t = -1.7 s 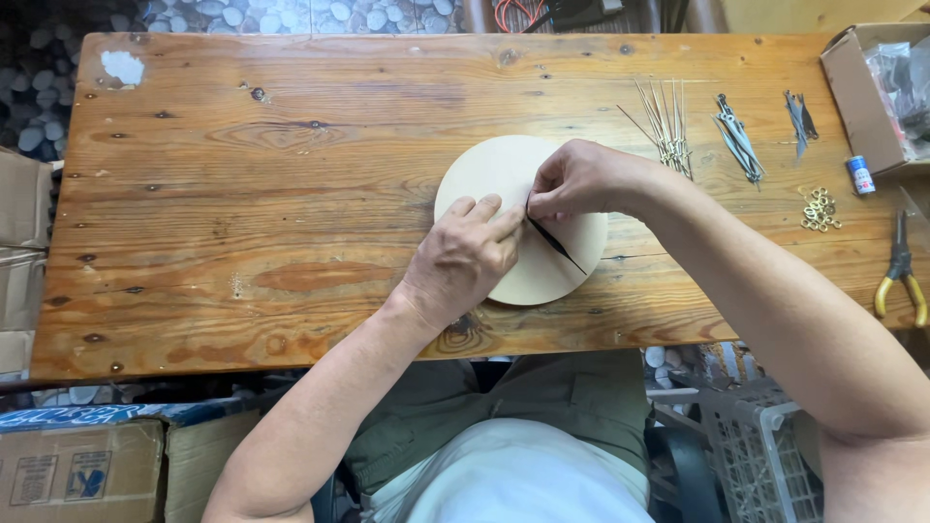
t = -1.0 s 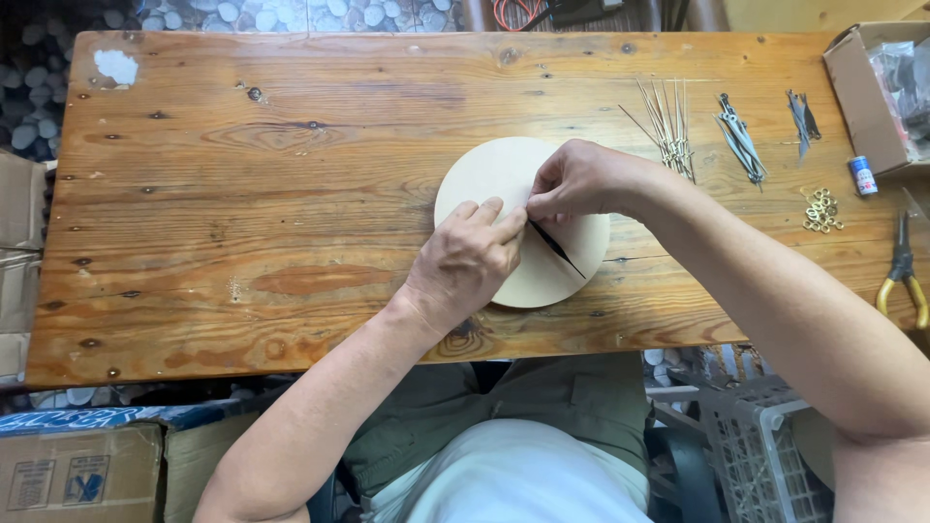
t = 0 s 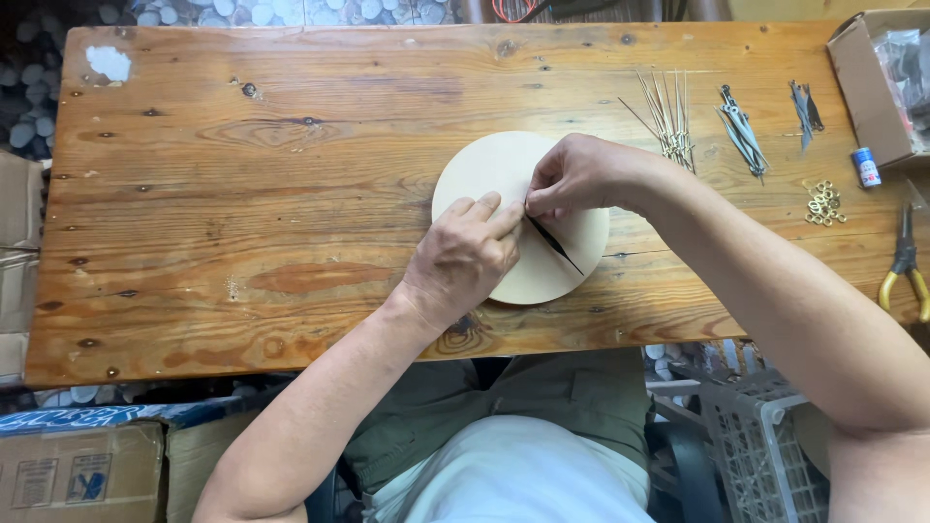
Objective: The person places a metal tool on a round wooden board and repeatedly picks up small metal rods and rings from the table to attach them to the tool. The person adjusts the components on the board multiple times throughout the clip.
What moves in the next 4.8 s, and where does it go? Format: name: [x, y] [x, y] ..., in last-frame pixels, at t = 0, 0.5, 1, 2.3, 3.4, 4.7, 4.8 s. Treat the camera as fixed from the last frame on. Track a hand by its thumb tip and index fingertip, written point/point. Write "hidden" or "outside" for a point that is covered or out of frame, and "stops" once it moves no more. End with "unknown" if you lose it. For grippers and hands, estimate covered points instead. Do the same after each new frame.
long black clock hand: [552, 241] [552, 242] [553, 242] [538, 252] [530, 254] [517, 248] [516, 250]
left hand: [517, 232]/[516, 227] [517, 229]/[516, 224] [515, 231]/[513, 226] [511, 228]/[522, 218] [529, 218]/[532, 208] [504, 207]/[503, 211] [502, 210]/[500, 212]
right hand: [524, 213]/[535, 216] [526, 212]/[535, 214] [523, 213]/[538, 215] [526, 210]/[539, 215] [536, 218]/[537, 213] [541, 211]/[543, 221] [544, 214]/[544, 221]

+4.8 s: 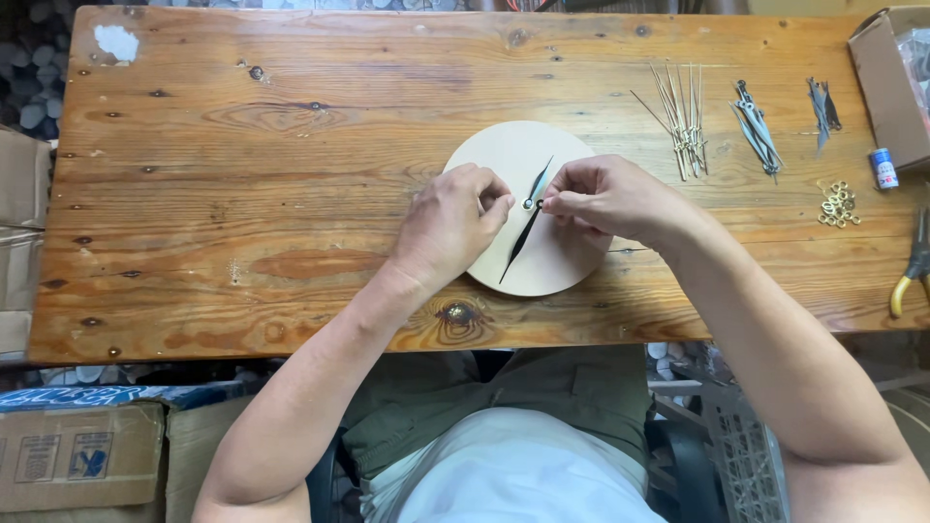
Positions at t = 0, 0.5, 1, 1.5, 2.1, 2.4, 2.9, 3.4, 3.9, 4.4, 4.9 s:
left hand: [508, 201]/[505, 203] [518, 201]/[516, 203] [526, 197]/[519, 202] [526, 196]/[522, 205] [525, 198]/[519, 205] [526, 199]/[519, 204] [527, 200]/[522, 207] [528, 201]/[523, 208] [528, 203]/[525, 209] [532, 200]/[522, 208] [538, 200]/[525, 199]
right hand: [550, 205]/[550, 213] [537, 202]/[542, 208] [535, 203]/[545, 210] [536, 203]/[541, 207] [532, 203]/[539, 208] stops

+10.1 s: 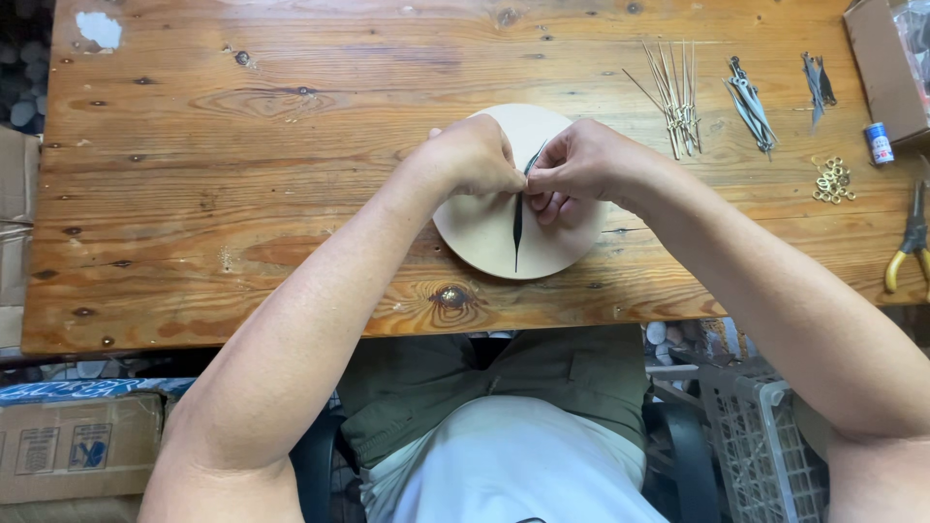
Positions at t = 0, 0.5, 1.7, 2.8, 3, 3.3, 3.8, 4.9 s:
round wooden clock board: [519, 190] [519, 190] [519, 190] [519, 190] [519, 190] [519, 190] [516, 191] [509, 209]
long black clock hand: [517, 225] [517, 226] [526, 213] [545, 164] [544, 165] [546, 166] [547, 161] [548, 187]
short black clock hand: [532, 161] [532, 161] [532, 161] [532, 161] [532, 161] [532, 161] [538, 167] [535, 190]
left hand: [526, 185]/[516, 186] [525, 184]/[512, 187] [496, 193]/[493, 179] [498, 193]/[510, 186] [498, 193]/[509, 186] [520, 235]/[507, 174] [470, 281]/[460, 138] [432, 264]/[434, 180]
right hand: [518, 187]/[532, 196] [522, 187]/[534, 193] [517, 217]/[533, 205] [557, 169]/[574, 143] [558, 168]/[573, 142] [579, 160]/[592, 133] [596, 174]/[600, 152] [591, 221]/[608, 196]

